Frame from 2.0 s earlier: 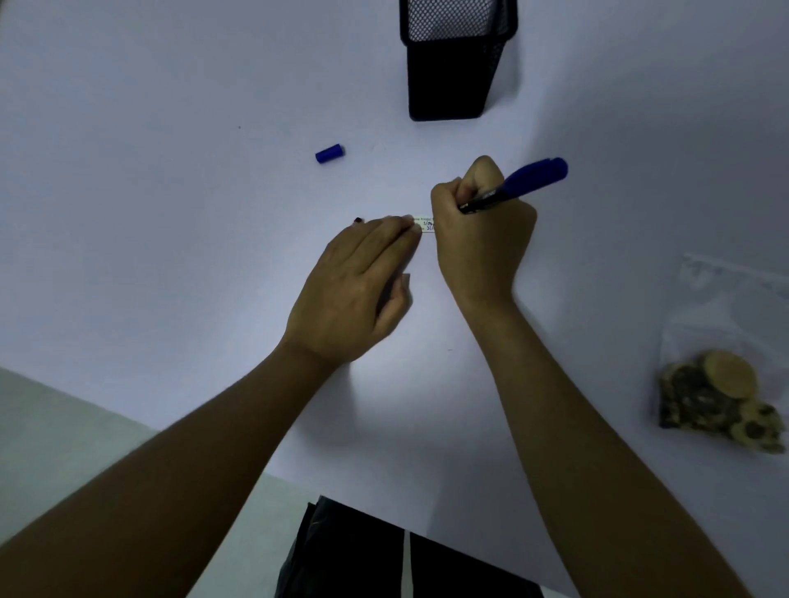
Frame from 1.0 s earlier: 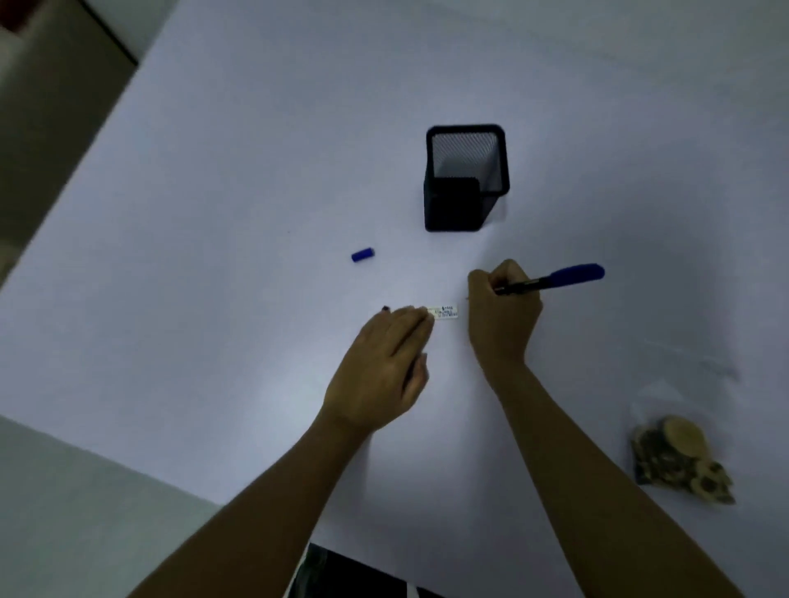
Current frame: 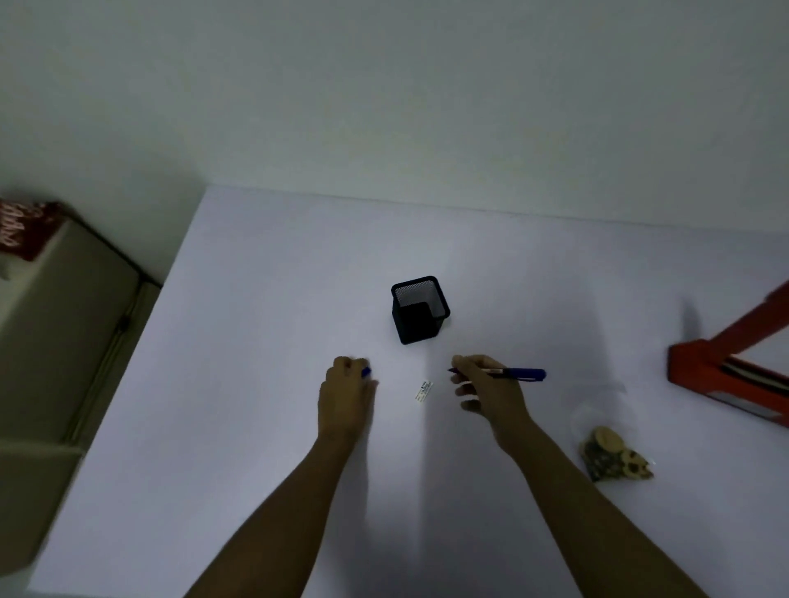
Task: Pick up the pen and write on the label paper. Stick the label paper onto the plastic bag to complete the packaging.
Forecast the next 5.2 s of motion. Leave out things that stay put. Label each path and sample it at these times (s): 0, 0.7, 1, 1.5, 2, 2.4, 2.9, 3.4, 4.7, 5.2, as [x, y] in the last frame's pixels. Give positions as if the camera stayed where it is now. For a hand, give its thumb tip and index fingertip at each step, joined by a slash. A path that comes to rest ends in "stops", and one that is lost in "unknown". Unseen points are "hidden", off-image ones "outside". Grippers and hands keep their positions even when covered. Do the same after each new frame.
blue marker pen: [501, 372] [476, 327] [476, 322] [485, 259] [484, 239] [459, 284] [430, 310] stops
small blue pen cap: [365, 371] [398, 327] [405, 327] [404, 277] [419, 260] [434, 293] hidden hidden hidden hidden
small white written label: [423, 390] [423, 390] [423, 390] [423, 390] [423, 390] [423, 390] [423, 390] [425, 387] [428, 354] [428, 335]
left hand: [371, 382]/[364, 367] [393, 338]/[400, 326] [401, 335]/[411, 325] [415, 288]/[412, 272] [432, 260]/[409, 254] [384, 341]/[384, 338] [386, 376]/[387, 376] [403, 400]/[395, 403] [415, 360]/[419, 360] [425, 333]/[425, 316]
right hand: [454, 361]/[451, 371] [433, 319]/[429, 323] [434, 319]/[432, 324] [435, 240]/[453, 272] [440, 223]/[458, 247] [447, 280]/[439, 293] [436, 292]/[452, 287] [418, 395]/[436, 374] [420, 362]/[418, 363] [443, 332]/[431, 336]

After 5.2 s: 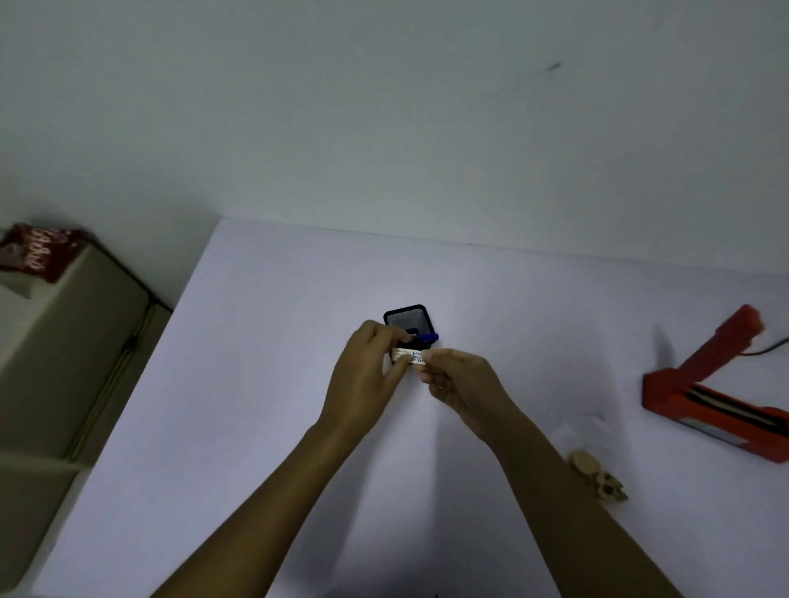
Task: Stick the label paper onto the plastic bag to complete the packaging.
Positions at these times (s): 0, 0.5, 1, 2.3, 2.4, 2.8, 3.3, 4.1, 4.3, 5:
small white written label: [409, 356] [429, 371] [430, 374] [381, 393] [377, 394] hidden hidden [596, 429] [588, 427] [577, 431]
white label backing strip: hidden hidden hidden [412, 415] [412, 437] [408, 454] stops
left hand: [408, 355]/[409, 340] [423, 368]/[431, 357] [425, 369]/[427, 357] [377, 374]/[383, 378] [372, 376]/[378, 381] [379, 384]/[385, 385] [532, 430]/[531, 418] [558, 423]/[559, 425] [554, 423]/[552, 427] [566, 425]/[555, 432]
right hand: [425, 355]/[415, 358] [431, 365]/[420, 364] [434, 368]/[422, 364] [430, 424]/[425, 429] [429, 446]/[423, 449] [429, 433]/[424, 434] [536, 407]/[522, 416] [593, 430]/[592, 432] [584, 429]/[583, 430] [576, 431]/[575, 435]

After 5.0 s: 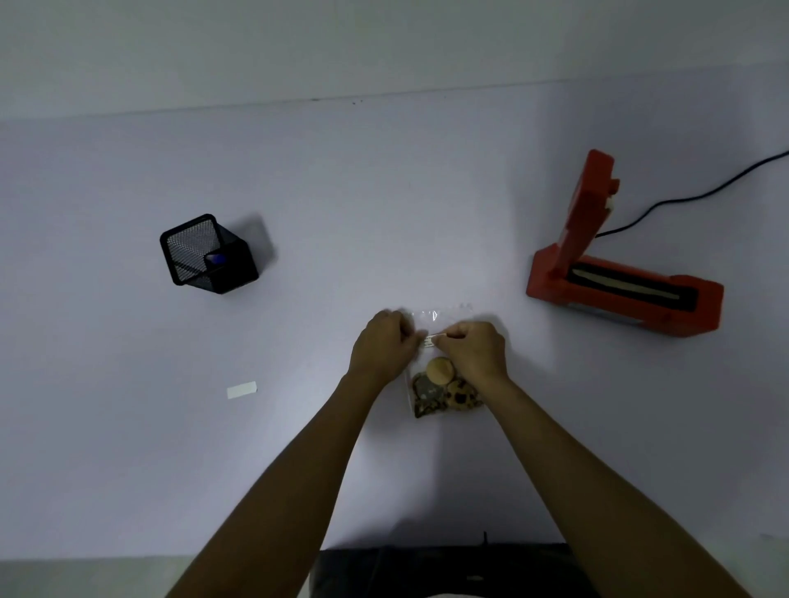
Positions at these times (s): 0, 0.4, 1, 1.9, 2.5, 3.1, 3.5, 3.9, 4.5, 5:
small white written label: [430, 339] [431, 340] [438, 341] [436, 342] [438, 340] [434, 342] [437, 341] [402, 264] [375, 189] [374, 189]
clear plastic bag of snacks: [441, 366] [441, 366] [443, 366] [444, 367] [443, 367] [443, 368] [441, 364] [407, 287] [379, 209] [379, 210]
left hand: [425, 331]/[410, 341] [424, 339]/[410, 339] [425, 340]/[414, 339] [431, 345]/[406, 345] [423, 337]/[410, 341] [423, 324]/[405, 344] [433, 415]/[417, 374] [393, 332]/[380, 302] [363, 254]/[348, 224] [361, 371]/[351, 322]
right hand: [436, 336]/[439, 338] [438, 337]/[438, 338] [453, 333]/[469, 331] [438, 341]/[468, 329] [453, 339]/[470, 330] [461, 329]/[468, 330] [459, 406]/[472, 365] [422, 320]/[436, 292] [400, 243]/[418, 206] [428, 365]/[453, 323]

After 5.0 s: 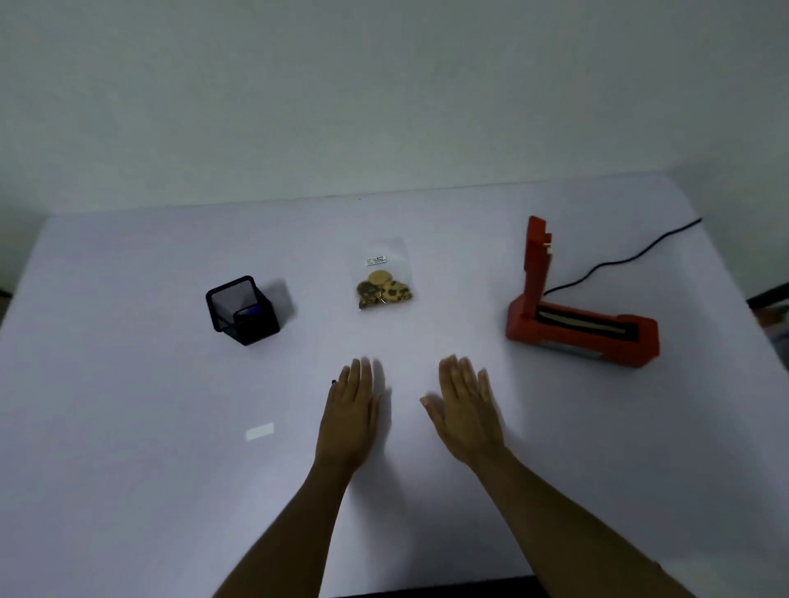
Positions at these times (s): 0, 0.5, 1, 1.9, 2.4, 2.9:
red heat sealer: [582, 330] [582, 330] [582, 330] [586, 313] [549, 255] [545, 237]
left hand: [374, 395]/[361, 361] [398, 390]/[389, 351] [504, 305]/[487, 263] [555, 327]/[555, 278] [516, 277]/[513, 228] [511, 259]/[506, 210]
right hand: [429, 394]/[447, 362] [519, 431]/[536, 394] [640, 361]/[663, 314] [634, 339]/[640, 303] [591, 274]/[594, 239] [587, 250]/[600, 211]

